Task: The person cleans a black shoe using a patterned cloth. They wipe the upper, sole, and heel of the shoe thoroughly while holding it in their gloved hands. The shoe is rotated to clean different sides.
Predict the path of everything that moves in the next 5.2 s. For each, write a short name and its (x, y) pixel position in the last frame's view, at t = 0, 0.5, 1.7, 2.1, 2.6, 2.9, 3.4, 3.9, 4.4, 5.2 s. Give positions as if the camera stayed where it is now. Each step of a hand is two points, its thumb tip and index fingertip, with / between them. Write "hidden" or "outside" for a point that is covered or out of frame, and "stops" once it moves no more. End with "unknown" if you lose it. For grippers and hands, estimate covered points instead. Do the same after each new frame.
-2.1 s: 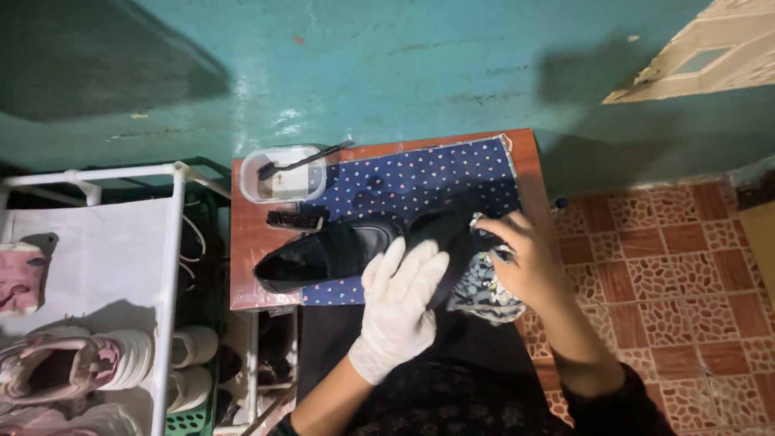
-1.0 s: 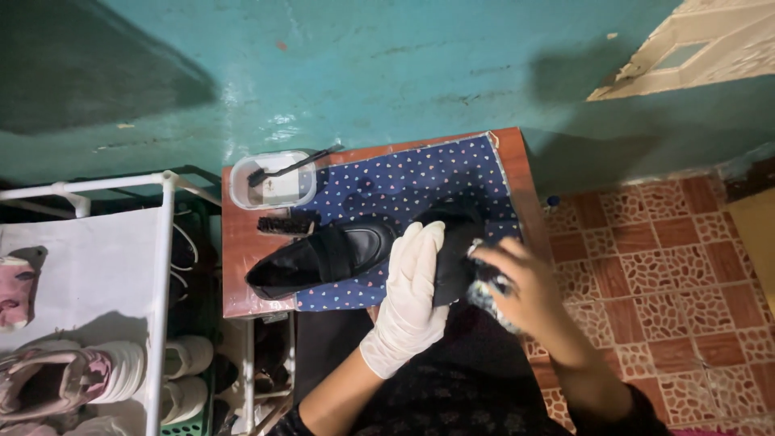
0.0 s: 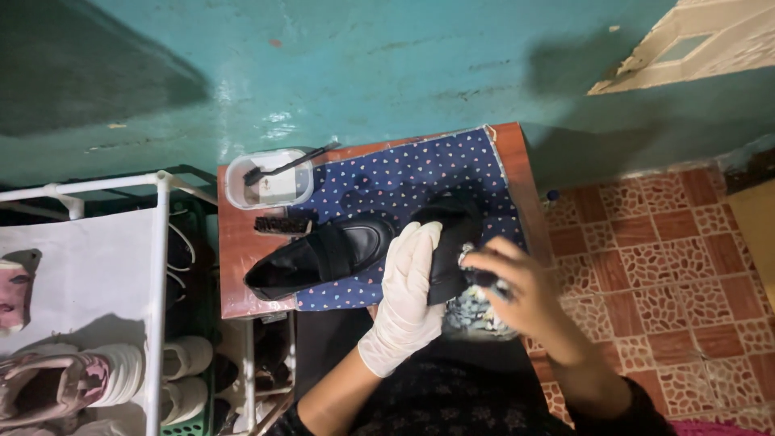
black loafer: (449, 246) (440, 246) (417, 263) (418, 266) (423, 270) (437, 238) (447, 239) (456, 217) (455, 225) (454, 218)
blue and white patterned cloth: (477, 303) (483, 279) (446, 264) (447, 265) (462, 272) (469, 321) (455, 308) (452, 292) (460, 324) (463, 284)
left hand: (446, 271)/(431, 231) (449, 278)/(415, 235) (406, 323)/(381, 281) (408, 322)/(386, 281) (416, 323)/(407, 299) (434, 290)/(435, 282) (445, 302)/(404, 252) (445, 281)/(414, 235) (445, 299)/(411, 234) (444, 293)/(411, 235)
right hand: (482, 284)/(463, 267) (479, 258)/(463, 239) (447, 261)/(441, 250) (458, 262)/(441, 260) (479, 257)/(459, 245) (462, 286)/(452, 280) (445, 283)/(440, 277) (446, 259)/(446, 247) (450, 294)/(443, 273) (450, 254)/(435, 240)

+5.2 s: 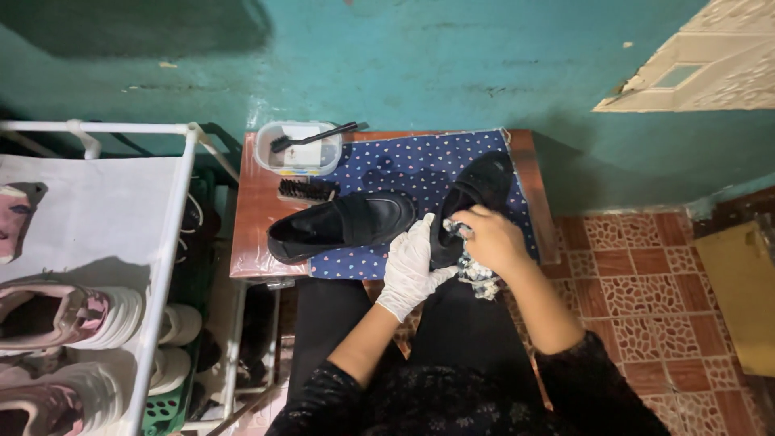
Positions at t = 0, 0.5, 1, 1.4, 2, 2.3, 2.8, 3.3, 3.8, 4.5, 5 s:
black loafer: (472, 200) (479, 193) (479, 198) (493, 211) (482, 204) (485, 206) (486, 203) (488, 211) (480, 207) (482, 236) (497, 235)
blue and white patterned cloth: (475, 264) (472, 254) (489, 263) (468, 299) (484, 255) (463, 294) (466, 281) (484, 279) (472, 266) (493, 231) (457, 272)
left hand: (455, 273)/(430, 213) (452, 268)/(434, 222) (455, 264)/(437, 225) (450, 265)/(441, 231) (451, 264)/(440, 225) (446, 261)/(435, 227) (446, 266)/(435, 229) (452, 269)/(439, 227) (447, 263)/(435, 223) (434, 257)/(458, 250) (455, 285)/(447, 242)
right hand: (465, 234)/(452, 221) (449, 225)/(447, 210) (476, 235)/(472, 216) (449, 266)/(450, 247) (484, 253)/(478, 220) (456, 272)/(446, 244) (448, 264)/(450, 231) (482, 255)/(469, 234) (477, 254)/(469, 230) (500, 241)/(491, 218) (470, 274)/(457, 253)

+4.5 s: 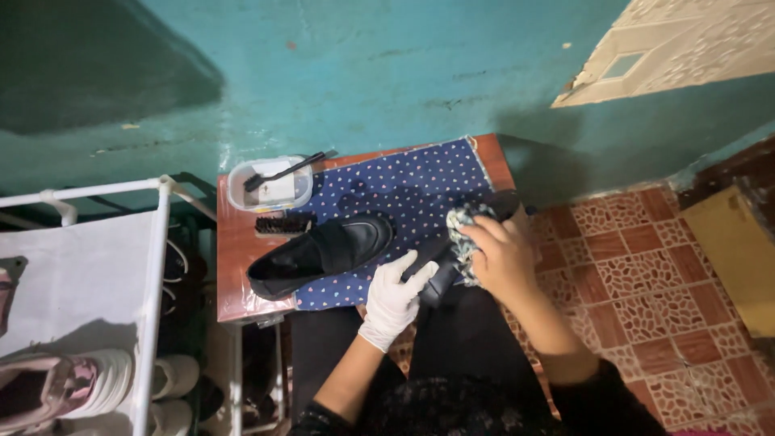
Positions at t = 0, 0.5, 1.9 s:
black loafer: (455, 248) (469, 246) (441, 238)
blue and white patterned cloth: (467, 241) (437, 286) (493, 238)
left hand: (413, 276)/(434, 266) (436, 301)/(422, 259) (427, 287)/(400, 249)
right hand: (476, 250)/(463, 229) (451, 287)/(434, 268) (514, 228)/(497, 199)

